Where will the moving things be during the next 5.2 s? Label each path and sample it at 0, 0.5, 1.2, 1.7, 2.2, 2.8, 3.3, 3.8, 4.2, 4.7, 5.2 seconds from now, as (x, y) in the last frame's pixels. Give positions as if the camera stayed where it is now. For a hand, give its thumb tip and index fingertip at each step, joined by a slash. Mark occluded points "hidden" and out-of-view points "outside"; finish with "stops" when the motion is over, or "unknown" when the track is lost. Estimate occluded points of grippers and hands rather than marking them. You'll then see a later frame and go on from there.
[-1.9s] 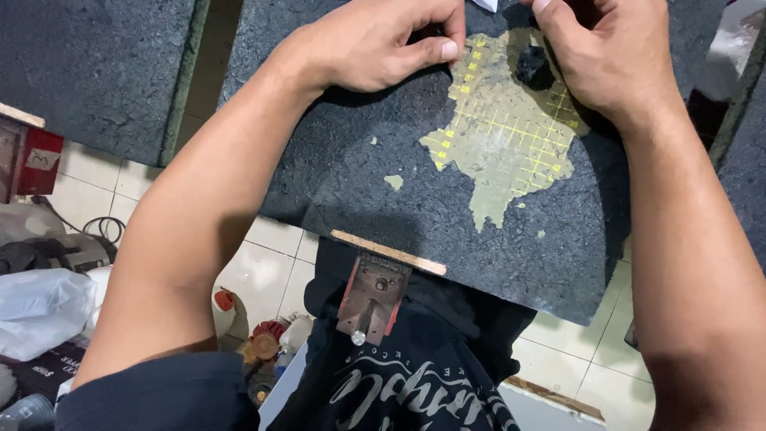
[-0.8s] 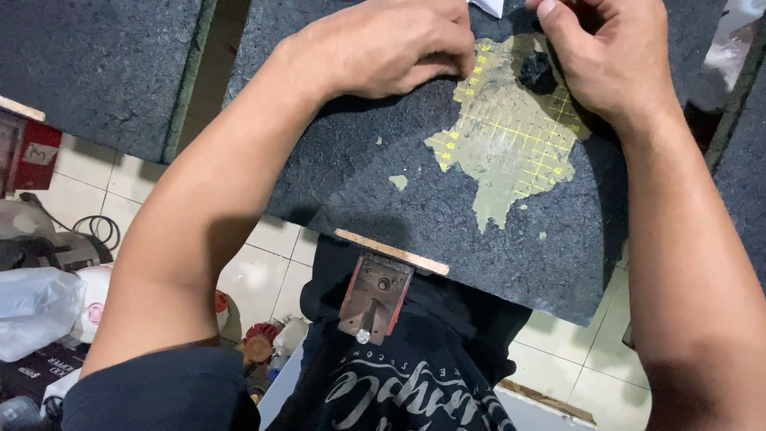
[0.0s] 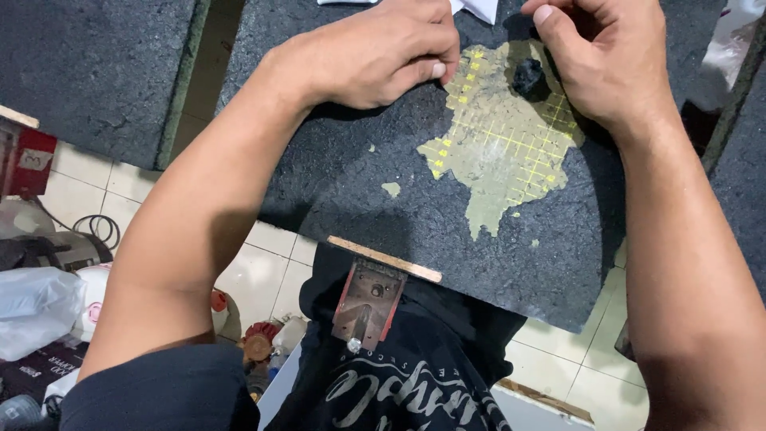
black lump of peeled coating: (528, 77) (528, 77) (528, 77) (528, 77) (528, 77) (519, 72) (512, 37) (528, 52) (517, 50) outside (559, 13)
small black strip of coating: hidden hidden hidden (525, 31) (568, 38) (598, 16) (553, 51) hidden hidden hidden hidden
left hand: (443, 69)/(441, 78) (437, 63)/(437, 74) outside/(500, 10) (479, 7)/(521, 26) (512, 53)/(522, 38) (524, 87)/(531, 62) (517, 10)/(535, 20) (534, 58)/(549, 40) (519, 31)/(546, 8) (512, 2)/outside (538, 82)/(560, 3)
right hand: (542, 9)/(531, 12) (538, 6)/(531, 10) (547, 1)/outside (523, 46)/(526, 38) (576, 31)/(577, 30) (602, 30)/(602, 25) (557, 75)/(558, 46) (543, 55)/(550, 48) (556, 43)/(534, 18) outside (544, 30)/outside

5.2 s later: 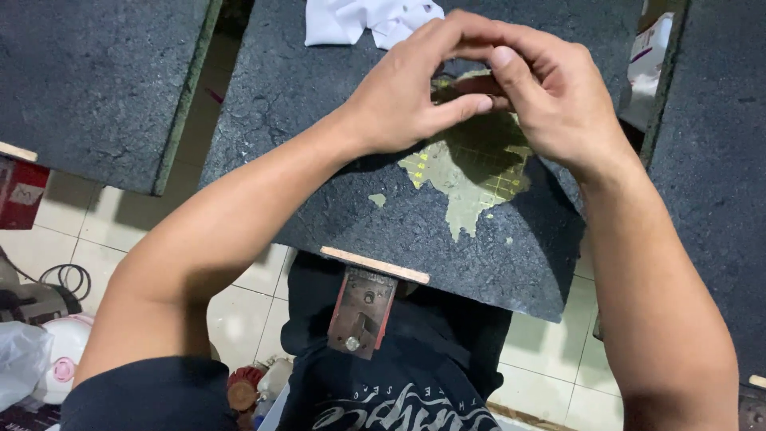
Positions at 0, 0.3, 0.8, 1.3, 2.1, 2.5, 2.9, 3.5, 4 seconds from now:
black lump of peeled coating: (501, 47) (520, 54) (550, 64) (523, 51) (506, 51) stops
left hand: (492, 99)/(501, 39) (452, 54)/(401, 70) (445, 88)/(410, 93) (434, 91)/(401, 91) (422, 82)/(386, 92) (464, 95)/(415, 74) (431, 92)/(400, 90) (417, 82)/(390, 87) (457, 87)/(418, 64)
right hand: (491, 58)/(462, 33) (570, 9)/(540, 54) (561, 24)/(522, 41) (502, 64)/(514, 20) (497, 71)/(508, 17) (491, 74)/(505, 22) (493, 78)/(503, 22) stops

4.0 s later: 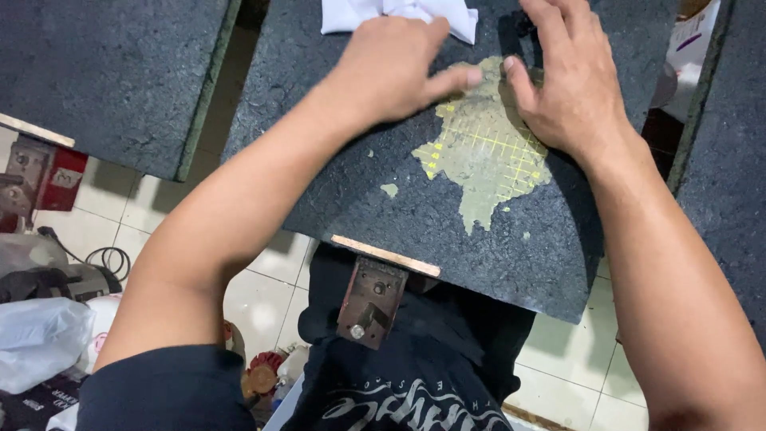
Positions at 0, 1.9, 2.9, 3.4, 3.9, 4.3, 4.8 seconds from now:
left hand: (473, 69)/(434, 45) (483, 73)/(419, 44) (446, 57)/(408, 61) (454, 76)/(432, 53) (409, 55)/(420, 59) (429, 66)/(411, 60) (410, 67)/(393, 71)
right hand: (512, 60)/outside (513, 61)/outside (514, 60)/(521, 1) (507, 57)/outside (515, 55)/outside (514, 53)/outside (512, 55)/outside

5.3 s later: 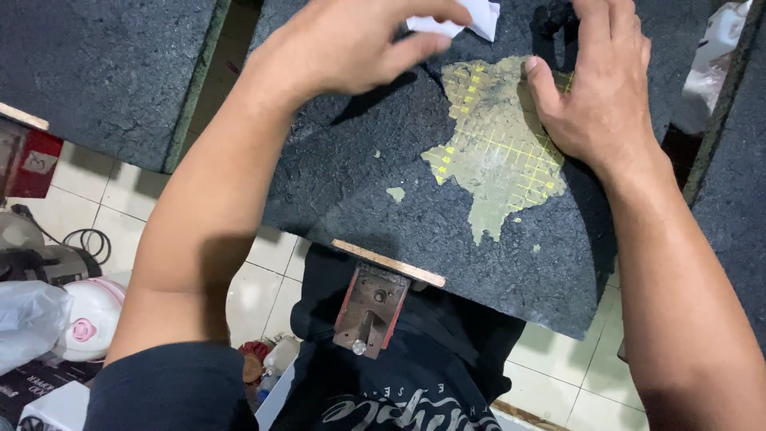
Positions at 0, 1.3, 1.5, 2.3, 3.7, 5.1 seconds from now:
black lump of peeled coating: (552, 19) (552, 19) (552, 19) (545, 29) (520, 60) (519, 72)
left hand: (443, 42)/(464, 19) (427, 75)/(424, 73) (424, 77)/(420, 78) (495, 74)/(549, 2) (486, 72)/(537, 46) (508, 97)/(538, 62)
right hand: (533, 61)/outside (540, 64)/outside (541, 64)/(578, 2) (546, 52)/(552, 4) (534, 60)/(520, 41) (521, 84)/(531, 21)

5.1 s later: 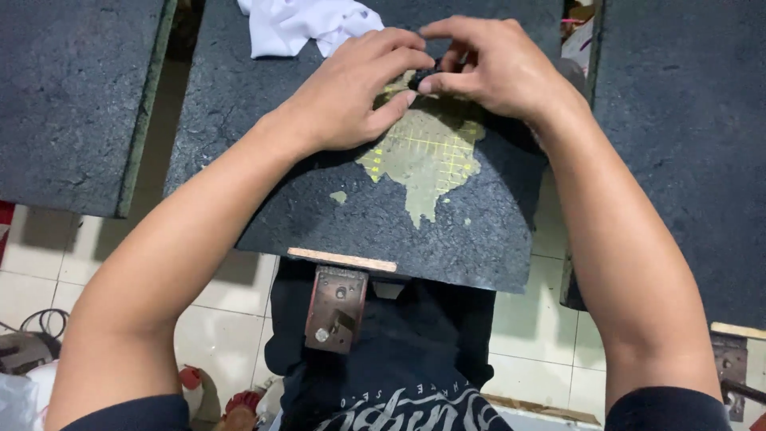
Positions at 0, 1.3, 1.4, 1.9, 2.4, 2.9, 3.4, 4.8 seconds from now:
left hand: (413, 97)/(429, 66) (461, 125)/(471, 118) (464, 134)/(470, 125) (476, 122)/(471, 119) (466, 139)/(471, 118) (473, 147)/(470, 133) (482, 146)/(475, 141) (484, 142)/(470, 139)
right hand: (425, 87)/(421, 36) (488, 141)/(491, 139) (499, 134)/(489, 123) (493, 145)/(489, 138) (489, 144)/(496, 134) (481, 142)/(496, 140) (502, 119)/(505, 130) (500, 126)/(502, 127)

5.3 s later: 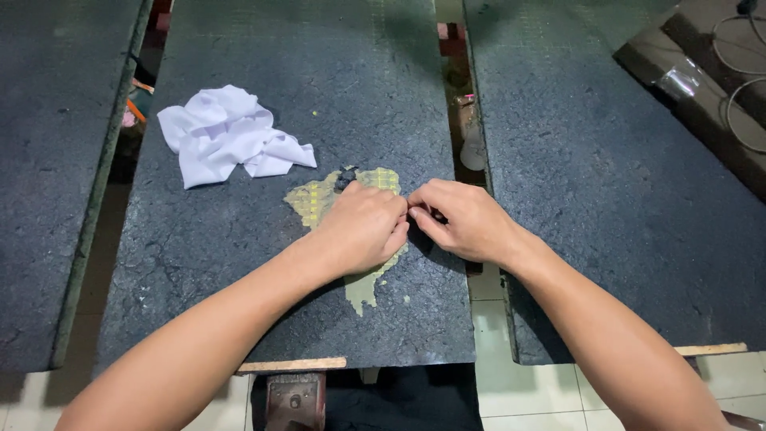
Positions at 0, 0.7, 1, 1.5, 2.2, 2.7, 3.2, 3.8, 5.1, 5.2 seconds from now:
left hand: (403, 222)/(392, 226) (405, 222)/(394, 228) (402, 222)/(396, 225) (402, 220)/(395, 223) (397, 224)/(392, 223) (395, 223)/(389, 222) (369, 169)/(373, 173) (387, 159)/(382, 171) (389, 151)/(380, 153) (392, 180)/(397, 166)
right hand: (411, 209)/(415, 211) (409, 209)/(415, 211) (412, 209)/(413, 207) (433, 196)/(427, 197) (410, 227)/(408, 222) (408, 226)/(413, 225) (403, 226)/(407, 224) (408, 231)/(413, 225) (406, 230)/(405, 226) (406, 231)/(406, 225)

